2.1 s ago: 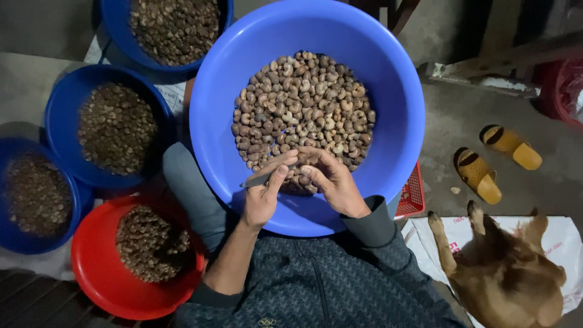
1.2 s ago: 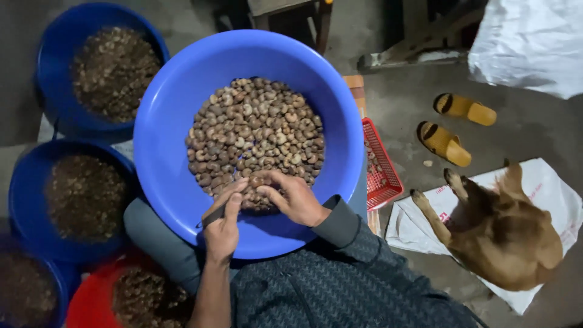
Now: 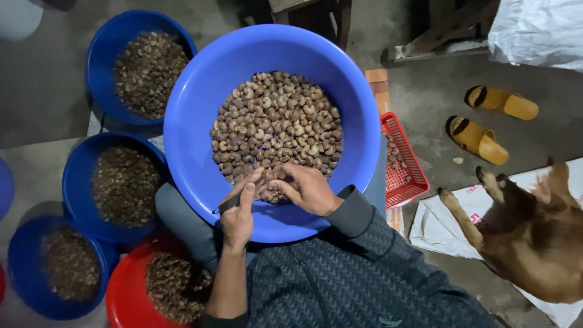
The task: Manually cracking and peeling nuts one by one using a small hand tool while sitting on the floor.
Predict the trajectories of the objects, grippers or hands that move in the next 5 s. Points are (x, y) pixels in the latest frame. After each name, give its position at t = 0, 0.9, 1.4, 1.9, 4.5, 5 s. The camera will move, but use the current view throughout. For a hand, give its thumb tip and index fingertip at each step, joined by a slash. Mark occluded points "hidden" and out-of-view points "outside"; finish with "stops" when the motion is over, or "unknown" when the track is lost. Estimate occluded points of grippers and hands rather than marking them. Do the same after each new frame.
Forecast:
small metal peeling knife: (233, 200) (233, 200) (231, 200) (234, 196) hidden (155, 234)
left hand: (249, 186)/(260, 174) (250, 185)/(261, 174) (245, 185)/(259, 178) (247, 183)/(263, 176) (223, 150)/(219, 129) (161, 222)/(170, 206)
right hand: (274, 181)/(277, 176) (270, 184)/(271, 172) (317, 157)/(320, 149) (400, 156)/(409, 157) (298, 101)/(295, 94) (317, 138)/(313, 127)

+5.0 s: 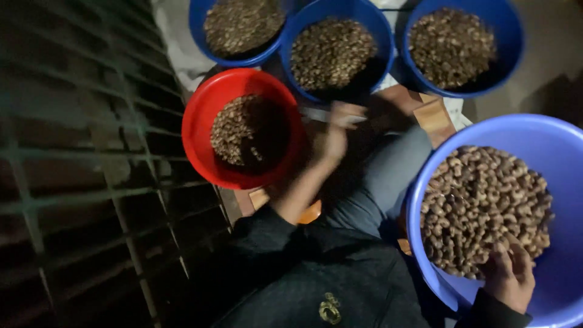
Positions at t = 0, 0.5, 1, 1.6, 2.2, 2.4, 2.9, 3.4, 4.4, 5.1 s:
small metal peeling knife: (326, 116) hidden hidden (344, 80) (463, 242) (459, 236) (454, 227) (459, 226) hidden hidden
left hand: (343, 118)/(359, 118) (274, 165)/(282, 171) (309, 104)/(300, 121) (363, 70)/(372, 86) (484, 260)/(486, 261) (478, 254)/(484, 257) (474, 249)/(476, 249) (476, 240)/(478, 244) outside outside
right hand: (503, 251)/(508, 239) (469, 256)/(474, 248) (468, 257)/(479, 247) (476, 255)/(495, 242) (474, 267)/(497, 251) (472, 267)/(493, 252) (471, 264)/(494, 251) outside outside outside

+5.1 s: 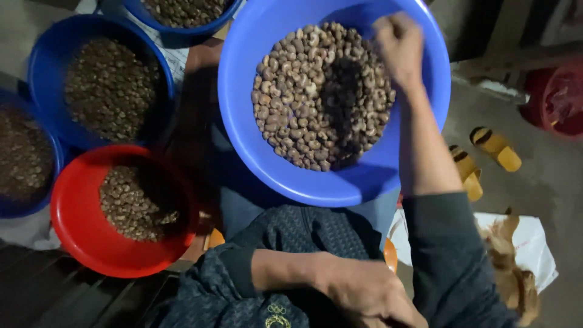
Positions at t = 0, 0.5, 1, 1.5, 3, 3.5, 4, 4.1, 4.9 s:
small metal peeling knife: hidden (269, 145) (262, 124) (290, 143) (293, 148) (283, 147) (287, 141) (284, 139) (279, 139)
cashew nut: hidden hidden hidden (326, 137) (332, 139) (324, 140) (341, 144) (343, 142) (337, 135)
left hand: outside/(402, 321) (254, 111)/(285, 117) (267, 118)/(277, 116) (314, 137)/(319, 130) (316, 146)/(323, 141) (311, 144)/(316, 139) (302, 140)/(305, 134) (299, 137)/(302, 131) (289, 136)/(292, 128)
right hand: (374, 33)/(372, 38) (302, 113)/(305, 107) (300, 120)/(301, 113) (331, 144)/(332, 126) (328, 150)/(327, 131) (324, 149)/(328, 128) (346, 148)/(344, 126) (345, 150)/(347, 125) (346, 143)/(339, 130)

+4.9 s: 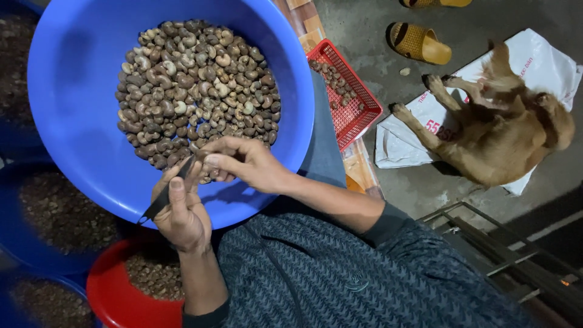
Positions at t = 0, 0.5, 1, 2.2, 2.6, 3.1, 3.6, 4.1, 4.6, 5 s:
left hand: (176, 182)/(175, 172) (164, 182)/(166, 168) (179, 175)/(184, 162) (164, 179)/(168, 166) (165, 178)/(169, 165) (167, 177)/(170, 164) (162, 177)/(167, 166) (164, 178)/(169, 165) stops
right hand: (214, 159)/(205, 149) (350, 75)/(349, 78) (288, 56)/(284, 47) (201, 157)/(192, 142) (202, 154)/(193, 143) (205, 152)/(195, 142) (199, 155)/(192, 145) (196, 158)/(184, 145) stops

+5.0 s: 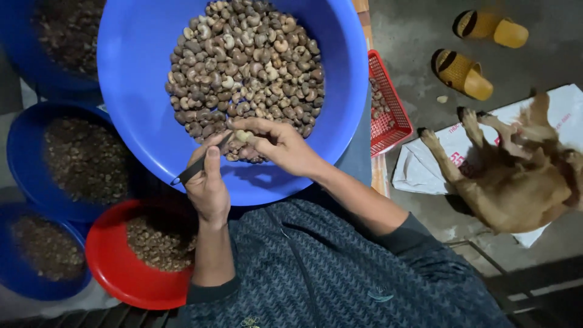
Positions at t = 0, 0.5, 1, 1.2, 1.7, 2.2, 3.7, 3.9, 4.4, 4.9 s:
small metal peeling knife: (201, 161) (196, 159) (190, 164) (190, 165) (199, 160) (197, 159) (207, 172) (206, 172) (203, 174) (199, 172)
cashew nut: hidden hidden hidden hidden hidden (232, 120) (236, 144) stops
left hand: (213, 151)/(221, 138) (210, 150)/(216, 138) (200, 154)/(206, 140) (200, 154)/(205, 139) (206, 151)/(219, 137) (199, 149)/(209, 134) (221, 157)/(234, 146) (220, 159)/(235, 148) (219, 158)/(230, 146) (215, 159)/(228, 148)
right hand: (251, 136)/(235, 119) (383, 84)/(384, 77) (387, 43)/(395, 21) (254, 69)/(242, 48) (242, 90)/(231, 79) (237, 121)/(236, 103) (245, 155)/(234, 122) (244, 153)/(234, 119) (244, 155)/(242, 112) (241, 156)/(239, 124)

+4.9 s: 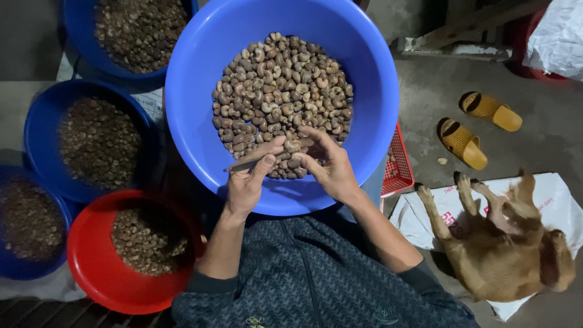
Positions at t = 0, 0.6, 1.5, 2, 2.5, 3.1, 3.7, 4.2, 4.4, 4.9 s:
small metal peeling knife: (250, 164) (249, 164) (251, 166) (248, 151) (243, 151) (241, 154) (255, 162) stops
left hand: (268, 155)/(280, 148) (266, 152)/(279, 143) (270, 153)/(282, 143) (255, 144)/(269, 136) (252, 144)/(262, 135) (254, 149)/(264, 140) (273, 154)/(283, 145) (273, 156)/(284, 149) stops
right hand: (294, 157)/(299, 128) (296, 153)/(295, 136) (303, 152)/(292, 138) (410, 132)/(410, 129) (430, 111)/(434, 100) (299, 119)/(301, 112) (291, 158)/(288, 134) (289, 163)/(291, 139) (287, 161)/(291, 138) (285, 164)/(298, 141)

